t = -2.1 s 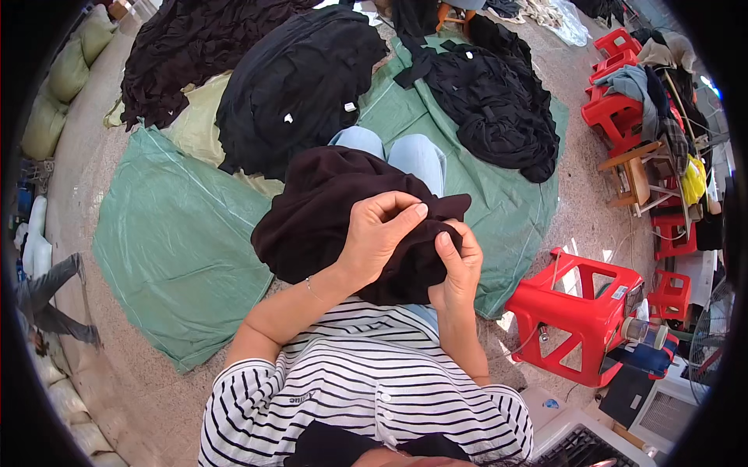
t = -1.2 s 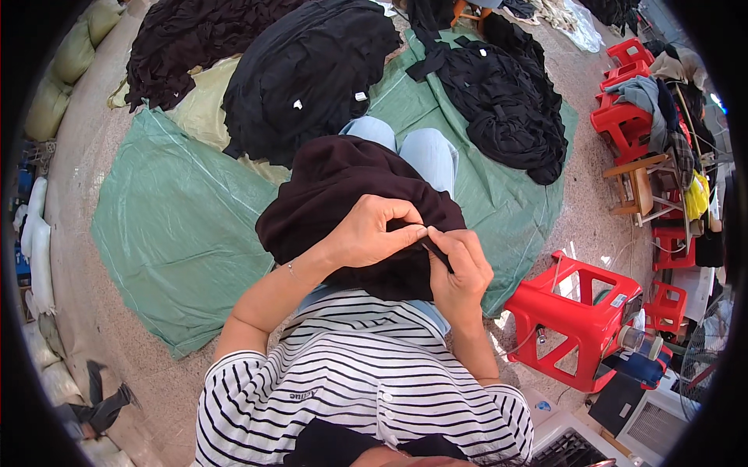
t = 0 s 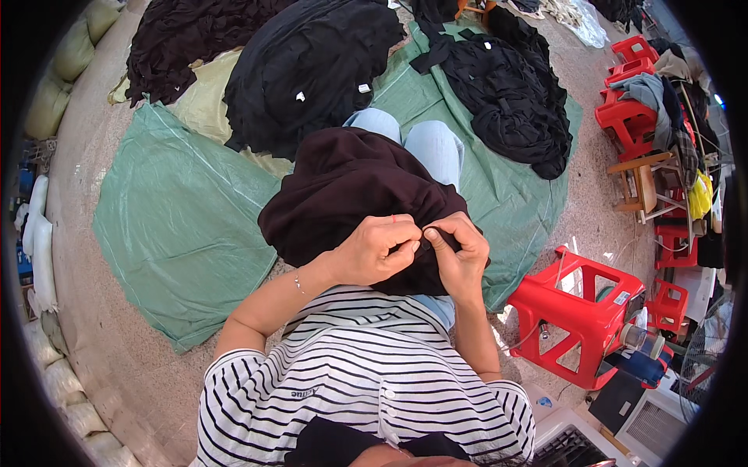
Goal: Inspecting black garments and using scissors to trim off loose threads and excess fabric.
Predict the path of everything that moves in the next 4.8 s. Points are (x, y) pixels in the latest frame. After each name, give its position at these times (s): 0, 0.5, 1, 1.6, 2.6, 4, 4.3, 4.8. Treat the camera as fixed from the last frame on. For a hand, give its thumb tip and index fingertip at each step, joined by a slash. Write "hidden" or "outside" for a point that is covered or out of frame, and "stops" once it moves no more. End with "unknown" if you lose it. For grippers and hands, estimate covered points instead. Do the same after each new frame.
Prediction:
dark maroon buttoned garment: (365, 208) (354, 203) (393, 246) hidden hidden hidden hidden hidden
dark maroon buttoned garment: hidden hidden hidden (366, 223) (383, 219) (385, 206) stops
left hand: (413, 247)/(414, 244) (436, 277)/(446, 197) (257, 173)/(293, 139) (321, 144)/(323, 137) (380, 190)/(361, 190) (432, 183)/(437, 192) (438, 153)/(448, 158) (454, 161)/(447, 168)
right hand: (424, 232)/(430, 228) (465, 277)/(471, 258) (621, 191)/(617, 163) (448, 219)/(457, 192) (432, 208)/(435, 188) (421, 224)/(430, 219) (432, 200)/(437, 190) (461, 205)/(473, 198)

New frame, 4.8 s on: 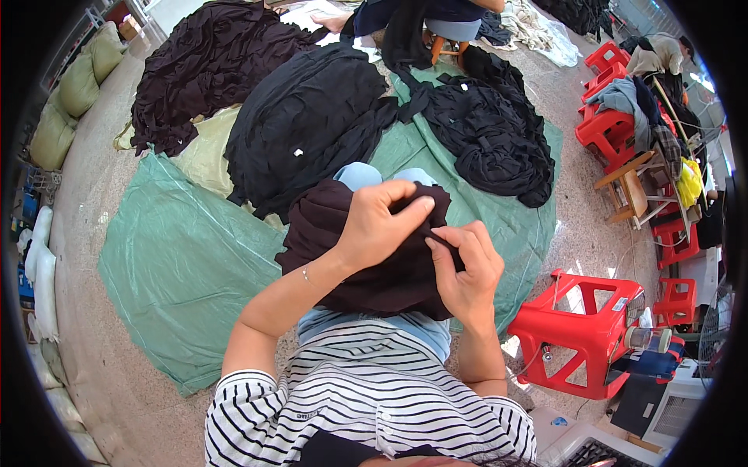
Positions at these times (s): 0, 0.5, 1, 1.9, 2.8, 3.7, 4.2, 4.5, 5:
left hand: (424, 203)/(420, 210) (414, 247)/(405, 254) (407, 253)/(398, 260) (399, 271)/(390, 265) (395, 271)/(386, 273) (410, 241)/(400, 257) (410, 254)/(395, 264) (408, 262)/(399, 271) (404, 255)/(404, 264)
right hand: (434, 240)/(442, 232) (422, 262)/(426, 250) (419, 267)/(420, 258) (413, 270)/(413, 260) (407, 259)/(411, 259) (385, 295)/(392, 289) (422, 278)/(427, 269) (414, 276)/(420, 268) (410, 277)/(415, 269)

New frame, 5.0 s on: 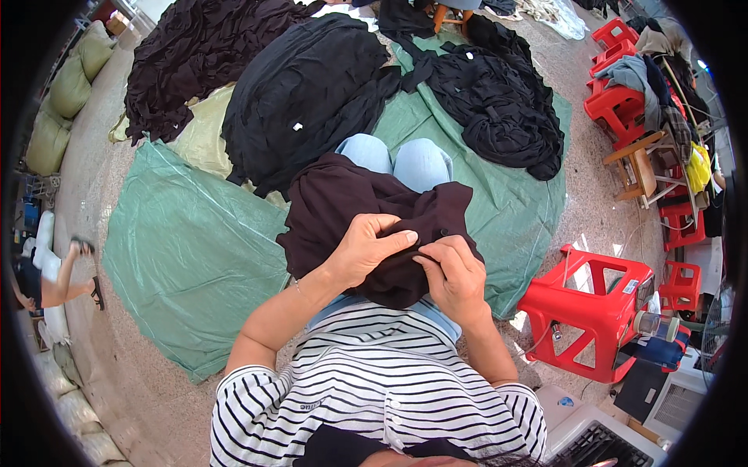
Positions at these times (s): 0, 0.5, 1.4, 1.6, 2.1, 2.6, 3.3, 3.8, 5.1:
left hand: (415, 234)/(415, 244) (410, 249)/(400, 256) (416, 253)/(404, 257) (412, 242)/(412, 247) (424, 234)/(418, 243) (416, 210)/(424, 208) (416, 240)/(418, 242) (411, 245)/(417, 242) (407, 263)/(411, 262)
right hand: (421, 257)/(427, 250) (421, 261)/(423, 253) (430, 249)/(429, 249) (422, 237)/(423, 243) (390, 275)/(396, 267) (415, 269)/(418, 259) (428, 255)/(434, 247) (423, 261)/(428, 251) (419, 258)/(423, 254)

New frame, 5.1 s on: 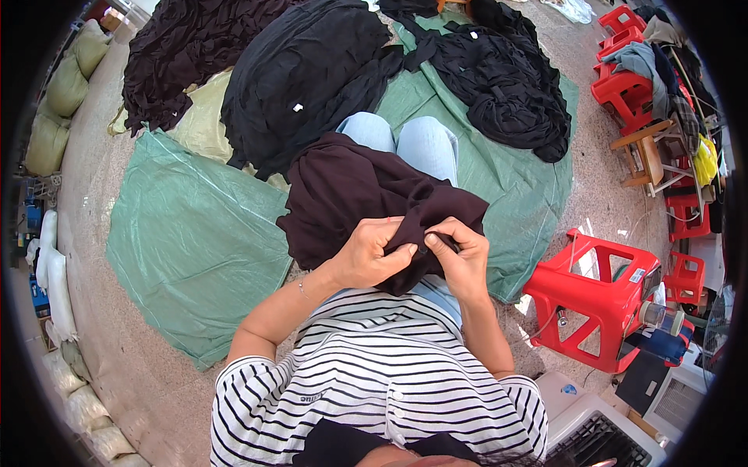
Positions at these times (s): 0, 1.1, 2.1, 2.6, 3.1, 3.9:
dark maroon buttoned garment: (376, 204) (325, 160) hidden hidden hidden hidden
dark maroon buttoned garment: hidden hidden (394, 220) (388, 199) (416, 123) (385, 200)
left hand: (410, 245)/(414, 243) (188, 59)/(199, 24) (376, 195)/(374, 145) (367, 157)/(367, 146) (314, 129)/(311, 105) (369, 232)/(367, 228)
right hand: (422, 240)/(427, 235) (591, 144)/(587, 108) (463, 215)/(463, 211) (429, 210)/(437, 181) (609, 112)/(616, 91) (473, 229)/(474, 211)

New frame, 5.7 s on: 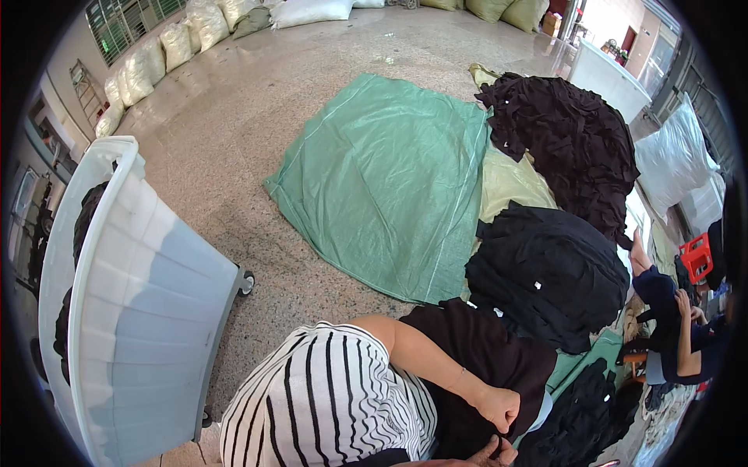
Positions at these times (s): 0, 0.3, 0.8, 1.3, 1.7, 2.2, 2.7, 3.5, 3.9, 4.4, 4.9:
dark maroon buttoned garment: (485, 362) (484, 359) (472, 353) (455, 344) (470, 361) (488, 424) (480, 440) (483, 437) (476, 446) (479, 454) (476, 448)
left hand: (501, 430)/(497, 427) (502, 431)/(497, 428) (512, 425)/(503, 425) (507, 416)/(499, 409) (477, 418)/(476, 418) (473, 399)/(469, 399) (474, 412)/(475, 405) (483, 404)/(481, 402) unknown
right hand: (496, 435)/(503, 436) (489, 437)/(485, 439) (495, 391)/(503, 389) (481, 374)/(487, 372) (483, 424)/(485, 422) (467, 412)/(472, 417) (469, 416)/(472, 420) (476, 422)/(473, 421) (475, 421)/(475, 425) (480, 424)/(478, 423) (477, 405)/(478, 404)

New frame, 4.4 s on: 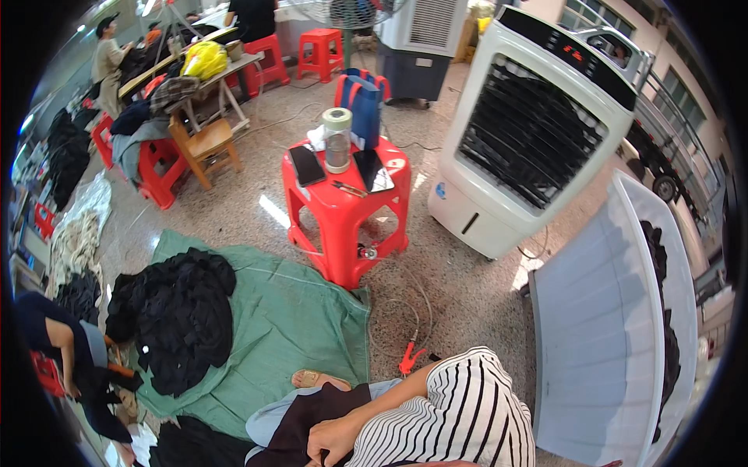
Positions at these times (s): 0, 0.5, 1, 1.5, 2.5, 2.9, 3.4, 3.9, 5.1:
dark maroon buttoned garment: (306, 423) (312, 429) (307, 435) (308, 425) (307, 429) (305, 438) (304, 439) (307, 458) outside
right hand: outside/(324, 462) outside outside outside (279, 438)/(304, 440) (262, 440)/(280, 434) (264, 426)/(282, 421) (274, 431)/(294, 424) (311, 452)/(299, 447)

